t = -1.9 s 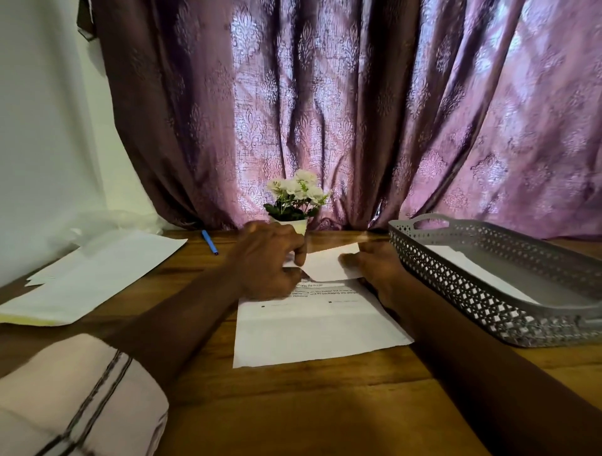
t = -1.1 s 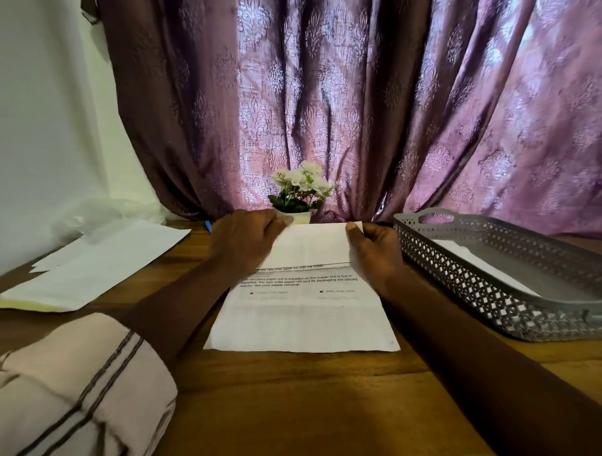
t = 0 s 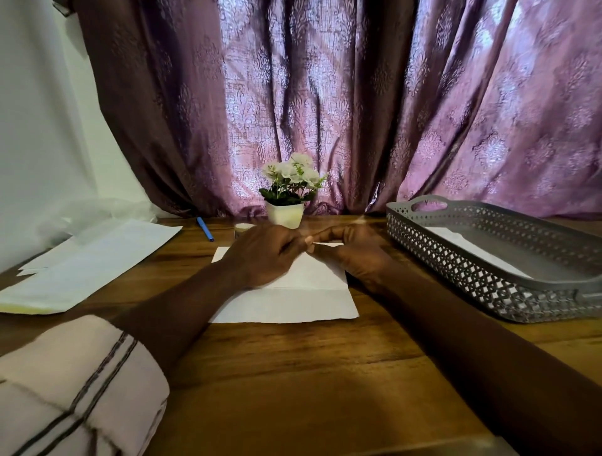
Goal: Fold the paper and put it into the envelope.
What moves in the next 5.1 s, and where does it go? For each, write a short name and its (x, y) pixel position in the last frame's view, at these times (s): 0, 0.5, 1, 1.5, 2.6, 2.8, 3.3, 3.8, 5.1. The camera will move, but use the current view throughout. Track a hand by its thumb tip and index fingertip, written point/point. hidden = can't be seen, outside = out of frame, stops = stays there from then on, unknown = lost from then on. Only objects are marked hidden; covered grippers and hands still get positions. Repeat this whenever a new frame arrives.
printed white paper sheet: (292, 284) (304, 256) (296, 265) (279, 264) (238, 267) (268, 271) (268, 271) (187, 267) (204, 265)
white envelope with yellow flap strip: (94, 265) (94, 265) (94, 265) (94, 265) (165, 195) (249, 199) (329, 249) (337, 267) (343, 264)
left hand: (309, 238)/(292, 257) (298, 243)/(290, 225) (322, 269)/(313, 258) (305, 271)/(279, 254) (160, 212)/(146, 210) (228, 232)/(228, 216) (294, 275)/(283, 259) (265, 262)/(271, 248) (225, 246)/(215, 241)
right hand: (307, 249)/(308, 245) (327, 213)/(322, 224) (321, 265)/(308, 261) (302, 267)/(296, 262) (258, 257)/(257, 249) (314, 191)/(297, 195) (366, 222)/(380, 212) (273, 271)/(286, 262) (256, 290)/(290, 258)

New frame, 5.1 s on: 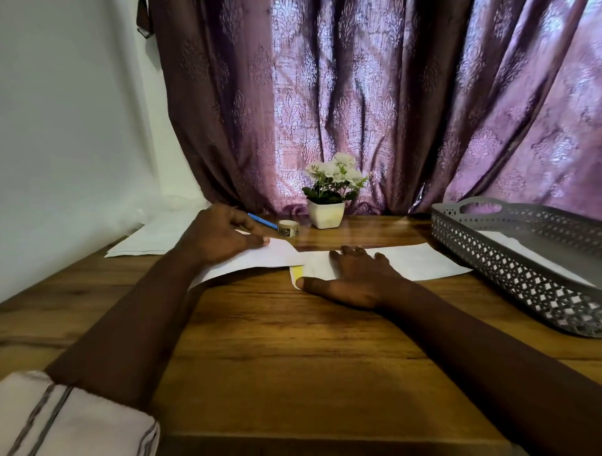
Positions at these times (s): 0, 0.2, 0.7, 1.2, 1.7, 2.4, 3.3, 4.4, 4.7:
printed white paper sheet: (252, 256) (245, 257) (244, 268) (243, 277) (250, 274) (257, 279) (243, 282) (282, 269) (262, 267)
white envelope with yellow flap strip: (384, 262) (383, 263) (383, 263) (381, 263) (375, 265) (380, 264) (375, 262) (377, 260) (365, 263)
left hand: (271, 240)/(262, 235) (258, 239)/(255, 234) (264, 255)/(266, 246) (269, 258)/(271, 250) (281, 256)/(283, 254) (283, 258)/(287, 254) (267, 273)/(251, 269) (284, 264)/(280, 246) (274, 259)/(266, 247)
right hand: (298, 282)/(330, 255) (297, 282)/(330, 254) (296, 276)/(329, 252) (322, 266)/(320, 251) (296, 279)/(306, 244) (311, 273)/(314, 251) (313, 269)/(319, 253) (300, 270)/(309, 248) (310, 263)/(322, 243)

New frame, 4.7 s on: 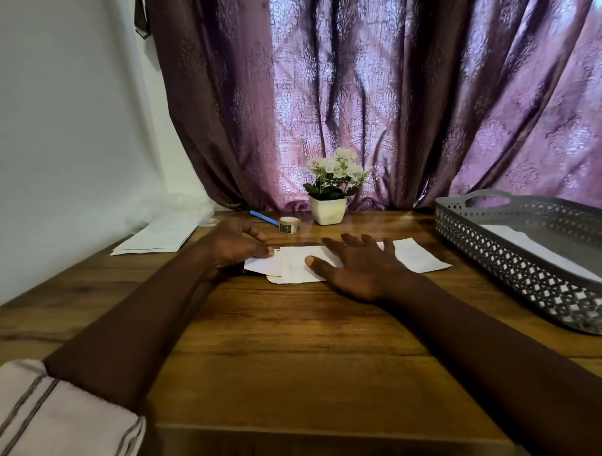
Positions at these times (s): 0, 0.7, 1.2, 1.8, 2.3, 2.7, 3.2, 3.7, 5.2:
white envelope with yellow flap strip: (362, 260) (347, 258) (351, 259) (356, 258) (358, 260) (357, 263) (360, 261) (363, 261) (295, 268)
left hand: (274, 256)/(266, 244) (279, 261)/(280, 234) (287, 262)/(278, 237) (309, 254)/(289, 230) (299, 256)/(291, 234) (274, 244)/(261, 242) (260, 246)/(263, 228) (286, 269)/(289, 257) (243, 251)/(240, 248)
right hand: (308, 259)/(322, 239) (303, 246)/(313, 230) (299, 259)/(308, 246) (294, 267)/(305, 244) (295, 264)/(305, 245) (296, 266)/(304, 247) (291, 271)/(292, 252) (290, 274)/(292, 251) (303, 273)/(301, 255)

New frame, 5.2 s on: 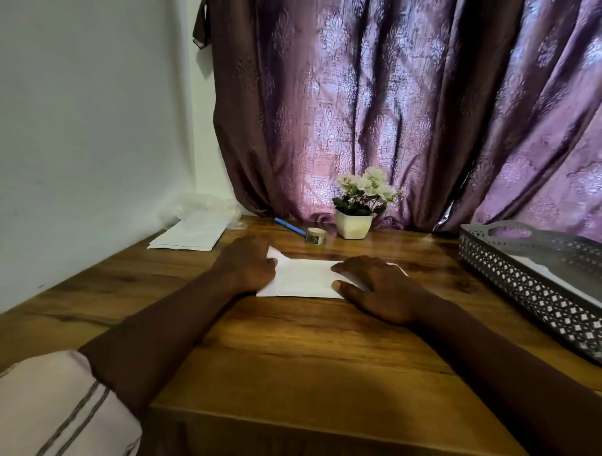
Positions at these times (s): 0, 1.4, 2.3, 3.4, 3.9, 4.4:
white envelope with yellow flap strip: (325, 278) (340, 284) stops
small roll of stamps: (316, 236) (359, 246) (313, 239) stops
single small stamp: hidden hidden (377, 242) (396, 245) (399, 257) (397, 271)
left hand: (276, 256)/(272, 253) (360, 263)/(356, 254) (321, 247)/(311, 218) (381, 272)/(379, 256) stops
right hand: (335, 284)/(331, 266) (371, 253)/(373, 250) (386, 244)/(385, 243) (404, 250)/(400, 247) (399, 258)/(403, 263) (395, 267)/(401, 271)

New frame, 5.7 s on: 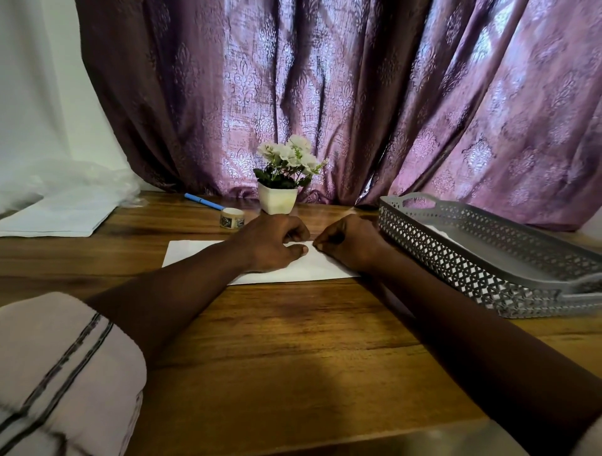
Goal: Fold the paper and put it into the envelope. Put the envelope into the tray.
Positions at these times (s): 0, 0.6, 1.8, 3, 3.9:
white envelope with yellow flap strip: (263, 265) (263, 265) (263, 265) (459, 176) (467, 249)
single small stamp: (319, 246) (318, 249) (321, 249) (547, 184) hidden
left hand: (308, 248)/(308, 234) (306, 249)/(308, 235) (305, 248)/(302, 235) (371, 281)/(379, 239) (321, 232)/(310, 227)
right hand: (321, 245)/(316, 245) (319, 250)/(316, 243) (332, 256)/(324, 248) (541, 183)/(569, 146) (354, 216)/(359, 206)

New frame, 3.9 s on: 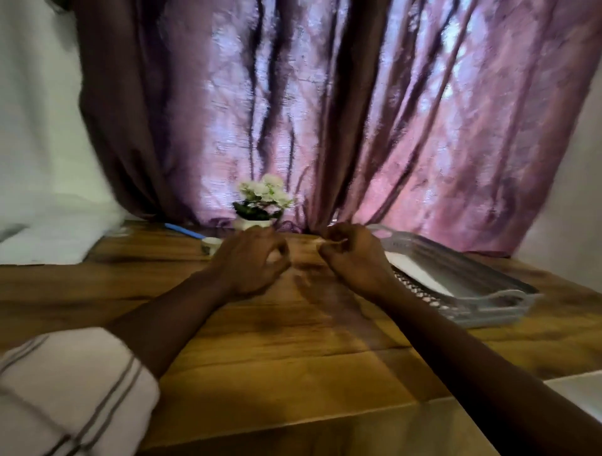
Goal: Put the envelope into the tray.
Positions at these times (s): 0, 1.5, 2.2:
small roll of stamps: (212, 246) (278, 226) (407, 316)
blue pen: (184, 231) (250, 235) (389, 338)
left hand: (293, 259)/(285, 255) (245, 237)/(249, 228) (385, 336)/(392, 327)
right hand: (321, 246)/(325, 238) (269, 231)/(286, 222) (397, 316)/(406, 311)

